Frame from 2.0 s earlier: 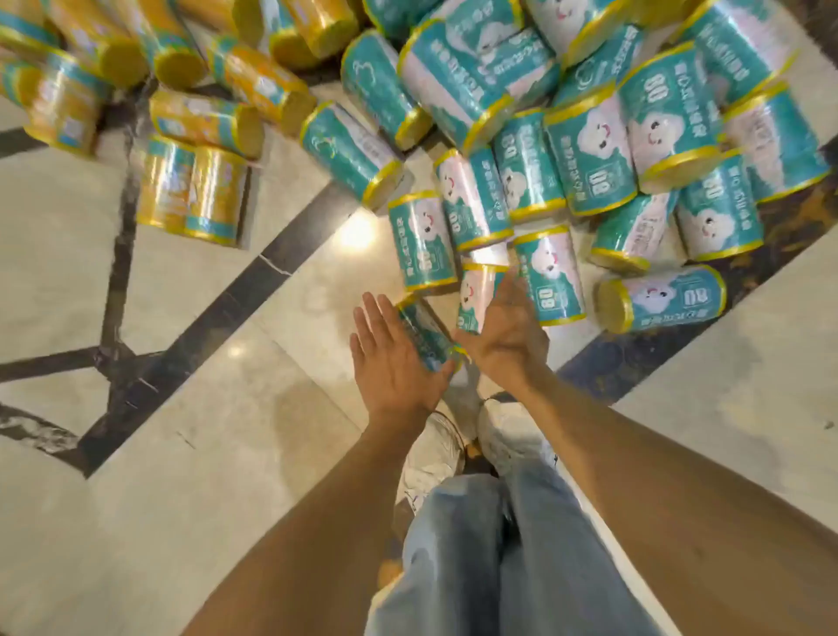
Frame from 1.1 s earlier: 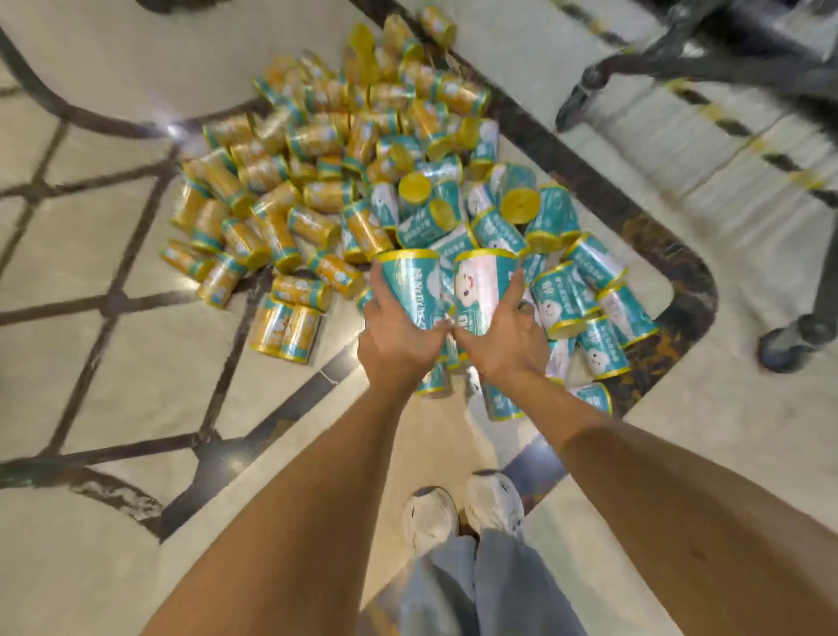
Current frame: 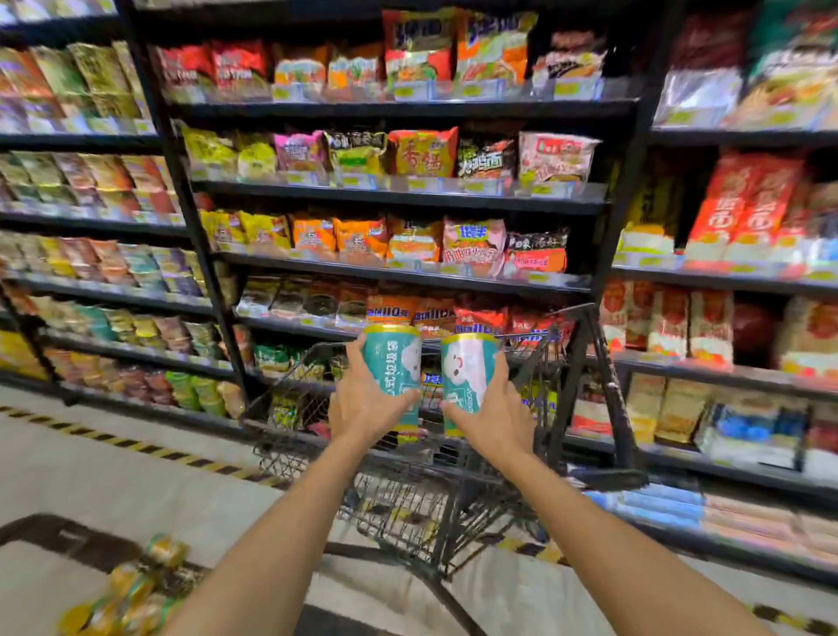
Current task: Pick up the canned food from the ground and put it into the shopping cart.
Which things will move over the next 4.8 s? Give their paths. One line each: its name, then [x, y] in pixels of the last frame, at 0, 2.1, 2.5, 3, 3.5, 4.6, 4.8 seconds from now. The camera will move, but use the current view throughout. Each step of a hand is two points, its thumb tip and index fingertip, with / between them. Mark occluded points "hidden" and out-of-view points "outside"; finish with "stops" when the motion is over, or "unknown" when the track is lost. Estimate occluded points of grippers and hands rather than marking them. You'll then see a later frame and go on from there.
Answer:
teal can with yellow ends: [393, 372] [413, 505] [406, 507] stops
teal can with yellow ends: [469, 375] [432, 512] stops
left hand: [420, 387]/[366, 338] [422, 474]/[407, 444] [397, 390]/[384, 352] [258, 468]/[184, 409] outside outside outside
right hand: [441, 395]/[504, 346] [426, 485]/[438, 471] [409, 399]/[419, 375] [256, 421]/[258, 367] outside outside outside

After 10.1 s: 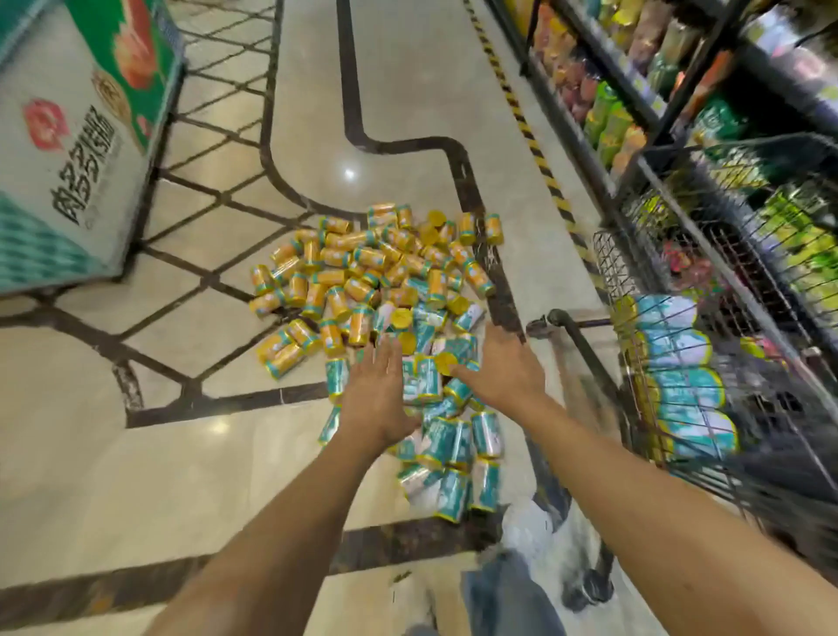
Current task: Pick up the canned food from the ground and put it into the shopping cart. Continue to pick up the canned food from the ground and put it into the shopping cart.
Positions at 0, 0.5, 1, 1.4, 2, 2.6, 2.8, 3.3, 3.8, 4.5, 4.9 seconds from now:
teal can with yellow ends: [439, 443] [439, 443] [439, 443] [442, 434] [441, 395] [541, 142] [682, 28] outside [798, 141] [662, 229] [650, 237]
teal can with yellow ends: [484, 484] [484, 484] [484, 484] [481, 485] [480, 436] [623, 199] [768, 104] outside [818, 201] [659, 261] [647, 268]
left hand: [426, 413]/[392, 337] [439, 462]/[408, 416] [452, 454]/[428, 420] [449, 447]/[429, 417] [454, 405]/[426, 376] [565, 178]/[518, 125] [691, 90]/[643, 24] [834, 121]/[800, 67] [786, 178]/[769, 127] [670, 247]/[658, 227] [656, 252]/[652, 230]
right hand: [448, 365]/[486, 329] [466, 455]/[494, 436] [467, 468]/[492, 463] [470, 470]/[501, 464] [468, 417]/[502, 408] [607, 155]/[680, 155] [750, 58]/outside outside [815, 168]/outside [665, 239]/[678, 276] [655, 253]/[671, 283]

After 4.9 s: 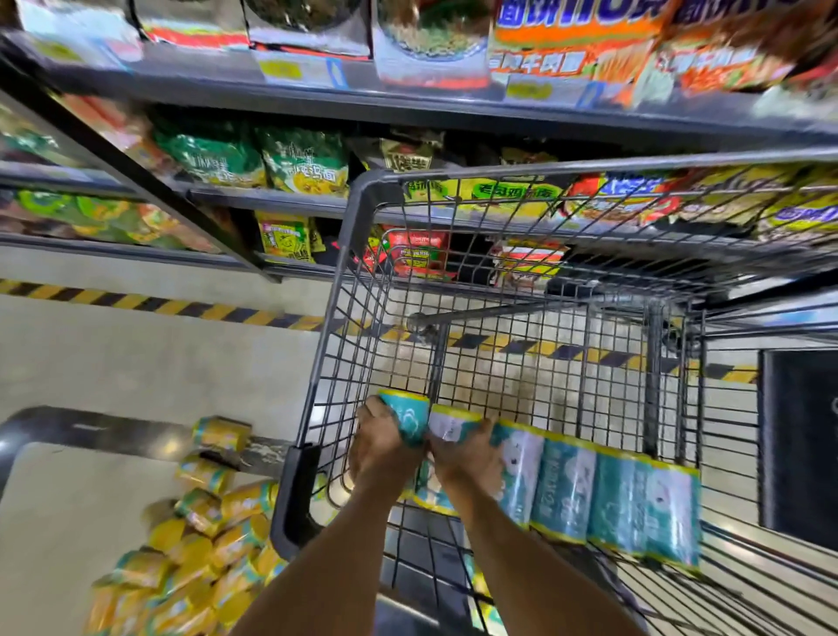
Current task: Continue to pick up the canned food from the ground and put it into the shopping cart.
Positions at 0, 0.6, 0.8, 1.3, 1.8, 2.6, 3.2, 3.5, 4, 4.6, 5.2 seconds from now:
teal can with yellow ends: [401, 426] [410, 448] stops
left hand: [431, 434]/[385, 407] [441, 382]/[415, 285] [508, 448]/[430, 341] unknown
right hand: [430, 432]/[478, 425] [482, 384]/[513, 290] [540, 424]/[551, 286] unknown

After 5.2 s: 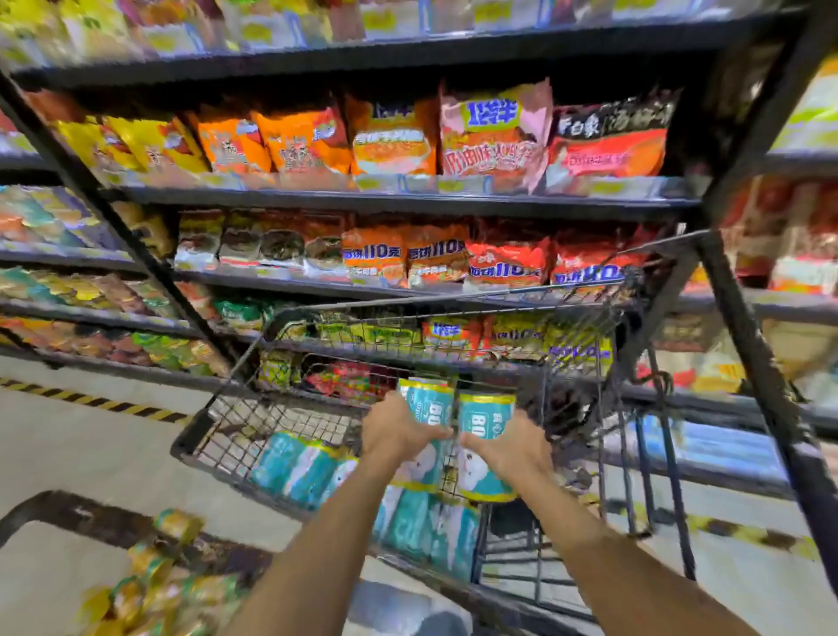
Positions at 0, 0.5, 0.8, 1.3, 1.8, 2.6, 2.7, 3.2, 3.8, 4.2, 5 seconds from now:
teal can with yellow ends: [423, 433] [423, 452] [424, 483] [422, 506] [424, 516] stops
teal can with yellow ends: [486, 446] [475, 507] [463, 533] [463, 531] [452, 521] stops
left hand: [457, 422]/[400, 414] [450, 484]/[418, 474] [449, 510]/[420, 498] [444, 515]/[419, 500] [445, 442]/[428, 390] outside outside outside outside outside outside
right hand: [454, 425]/[507, 423] [454, 486]/[488, 504] [440, 510]/[484, 528] [449, 523]/[487, 525] [444, 448]/[467, 414] outside outside outside outside outside outside

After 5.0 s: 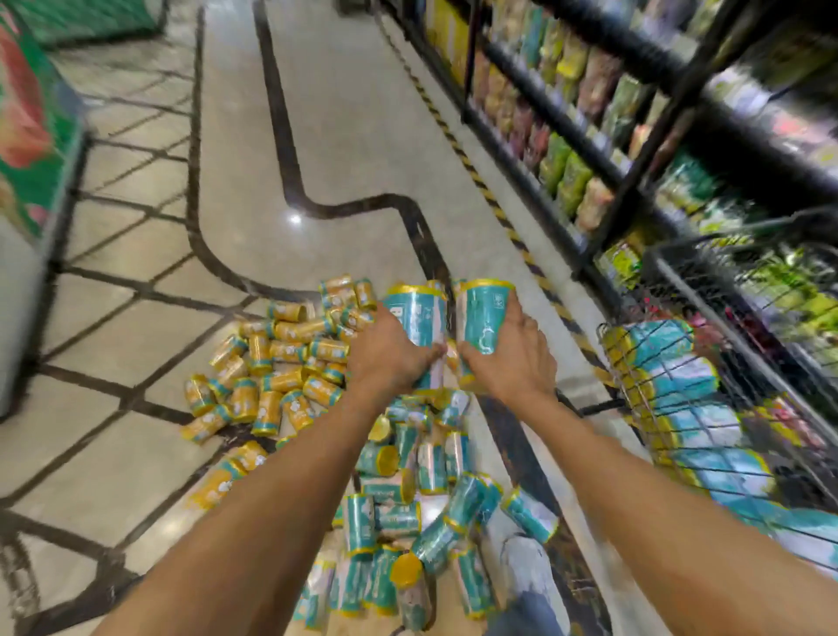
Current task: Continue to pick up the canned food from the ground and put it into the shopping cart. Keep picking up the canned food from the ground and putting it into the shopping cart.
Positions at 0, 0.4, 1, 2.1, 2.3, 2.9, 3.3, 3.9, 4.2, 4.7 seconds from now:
teal can with yellow ends: [415, 334] [803, 134] outside [789, 401] [752, 410] [745, 423] [747, 422] [747, 422] [747, 422] hidden
teal can with yellow ends: [483, 330] outside outside [810, 457] [782, 457] [785, 473] [810, 492] [810, 492] [810, 492] hidden
left hand: [446, 337]/[393, 317] outside/[731, 108] outside [821, 420]/[774, 362] [780, 426]/[743, 377] [756, 435]/[752, 373] [820, 408]/[829, 327] [705, 520]/[665, 388] [599, 517]/[537, 429] [516, 517]/[476, 471]
right hand: [457, 336]/[512, 287] outside outside [816, 425]/outside [781, 432]/outside [767, 451]/[836, 493] outside [793, 478]/[832, 386] [634, 482]/[656, 411] [532, 491]/[546, 449]

